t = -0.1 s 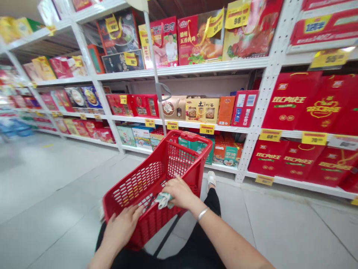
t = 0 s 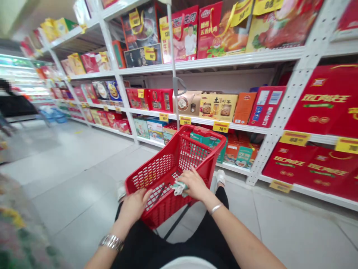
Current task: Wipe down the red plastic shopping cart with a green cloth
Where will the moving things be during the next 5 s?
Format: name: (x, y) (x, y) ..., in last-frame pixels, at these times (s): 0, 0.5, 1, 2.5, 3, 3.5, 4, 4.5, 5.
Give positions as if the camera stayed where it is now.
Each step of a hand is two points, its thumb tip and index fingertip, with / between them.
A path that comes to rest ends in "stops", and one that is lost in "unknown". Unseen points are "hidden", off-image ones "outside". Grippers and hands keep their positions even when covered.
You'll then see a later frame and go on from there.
red plastic shopping cart: (172, 172) (176, 168) (173, 172) (165, 156) (157, 157) (154, 151) (158, 147) (161, 149) (160, 150)
green cloth with white trim: (179, 188) (159, 218) (199, 167) (194, 149) (195, 149) (190, 152) (175, 164) (189, 142) (186, 149)
left hand: (147, 195)/(148, 194) (158, 195)/(159, 189) (152, 193)/(152, 185) (148, 163)/(154, 162) (141, 167)/(148, 165) unknown
right hand: (181, 191)/(176, 184) (158, 227)/(158, 209) (200, 168)/(195, 165) (194, 151)/(195, 149) (197, 152)/(193, 147) (189, 155)/(189, 150) (180, 165)/(173, 159) (190, 136)/(187, 134) (184, 155)/(186, 139)

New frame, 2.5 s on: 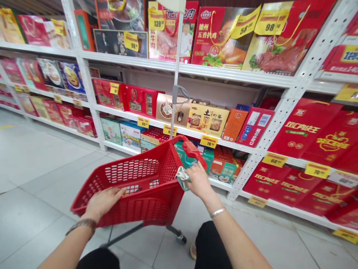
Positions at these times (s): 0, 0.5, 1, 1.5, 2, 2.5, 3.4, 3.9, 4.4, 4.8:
red plastic shopping cart: (143, 185) (130, 187) (126, 182) (133, 177) (137, 179) (137, 181) (135, 181) (137, 180) (158, 180) (159, 177)
green cloth with white trim: (183, 176) (186, 177) (178, 181) (160, 214) (178, 168) (176, 183) (185, 170) (174, 203) (202, 182) (176, 183)
left hand: (116, 196)/(125, 190) (102, 203)/(115, 196) unknown
right hand: (184, 180)/(184, 175) (188, 182)/(183, 174) (177, 186)/(177, 179) (167, 215)/(157, 204) (180, 159)/(176, 157) (172, 192)/(176, 167) (187, 169)/(181, 166) (177, 209)/(171, 200) (200, 180)/(198, 177) (170, 190)/(166, 190)

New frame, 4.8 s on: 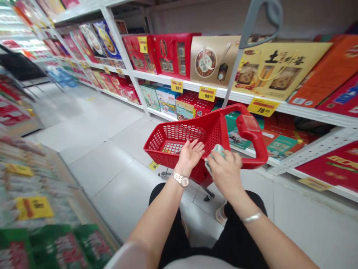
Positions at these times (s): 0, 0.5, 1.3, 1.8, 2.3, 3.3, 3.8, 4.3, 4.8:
red plastic shopping cart: (196, 146) (184, 149) (184, 156) (183, 152) (186, 151) (186, 142) (189, 146) (201, 145) (206, 151)
green cloth with white trim: (215, 155) (237, 165) (225, 162) (227, 134) (230, 178) (213, 154) (237, 155) (201, 155) (233, 158)
left hand: (187, 141)/(196, 139) (180, 145)/(187, 146) (192, 177)/(192, 165) (190, 161)/(191, 157) (190, 161)/(189, 156) (200, 145)/(198, 145) (188, 143)/(187, 141) (177, 142)/(184, 145) (169, 142)/(181, 144)
right hand: (209, 162)/(204, 160) (247, 162)/(238, 156) (232, 151)/(225, 149) (235, 133)/(231, 133) (234, 188)/(227, 184) (210, 160)/(205, 160) (240, 161)/(233, 157) (192, 159)/(189, 161) (236, 158)/(235, 160)

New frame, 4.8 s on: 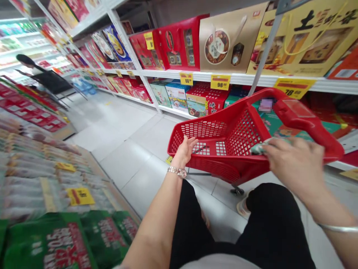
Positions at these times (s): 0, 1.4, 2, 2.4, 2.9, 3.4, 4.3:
red plastic shopping cart: (227, 142) (231, 150) (219, 148) (220, 143) (226, 134) (221, 137) (186, 136)
green cloth with white trim: (260, 149) hidden (226, 159) (270, 156) (252, 153) (270, 118) (207, 148)
left hand: (185, 136)/(197, 137) (180, 149)/(190, 147) (186, 158)/(189, 160) (195, 147)/(196, 145) (230, 160)/(233, 160) (203, 149)/(204, 158) (179, 150)/(177, 142)

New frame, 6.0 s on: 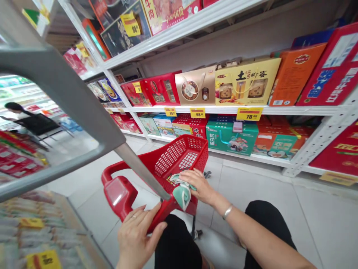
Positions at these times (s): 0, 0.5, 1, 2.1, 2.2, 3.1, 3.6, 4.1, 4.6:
red plastic shopping cart: (168, 170) (174, 166) (188, 160) (193, 162) (192, 163) (187, 164) (180, 166) (185, 163) (187, 164)
green cloth with white trim: (181, 192) (205, 171) (165, 193) (220, 167) (204, 165) (187, 175) (238, 171) (183, 183) (228, 178)
left hand: (160, 219)/(160, 205) (158, 188)/(153, 188) (161, 177)/(157, 184) (186, 166)/(179, 174) (184, 167)/(178, 174) (182, 173)/(179, 179) (169, 175)/(166, 182) (179, 173)/(175, 180) (184, 174)/(179, 181)
right hand: (185, 187)/(177, 178) (207, 165)/(200, 162) (166, 189)/(165, 178) (201, 169)/(199, 165) (205, 167)/(202, 161) (196, 179)/(187, 172) (247, 177)/(235, 170) (181, 193)/(174, 188) (231, 182)/(225, 179)

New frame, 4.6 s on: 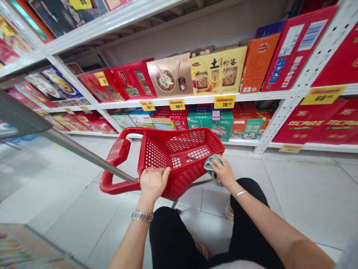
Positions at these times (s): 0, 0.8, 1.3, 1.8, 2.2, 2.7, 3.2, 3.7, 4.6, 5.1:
red plastic shopping cart: (171, 158) (171, 159) (165, 162) (165, 161) (157, 166) (162, 164) (161, 165) (156, 161) (156, 159) (165, 158)
green cloth with white trim: (211, 164) (172, 186) (229, 152) (174, 180) (205, 173) (160, 186) (181, 181) (193, 178) (201, 174) (186, 196)
left hand: (168, 169)/(164, 177) (166, 171)/(163, 179) (161, 176)/(157, 183) (155, 179)/(151, 185) (147, 180)/(143, 187) (149, 179)/(145, 187) (153, 183)/(148, 189) (160, 167)/(163, 165) (178, 178)/(180, 186) (167, 178)/(169, 172)
right hand: (214, 167)/(208, 166) (173, 182)/(167, 179) (234, 158)/(225, 150) (180, 173)/(173, 172) (214, 172)/(204, 163) (169, 189)/(160, 176) (186, 178)/(183, 174) (197, 176)/(197, 176) (200, 168)/(199, 172) (191, 188)/(189, 190)

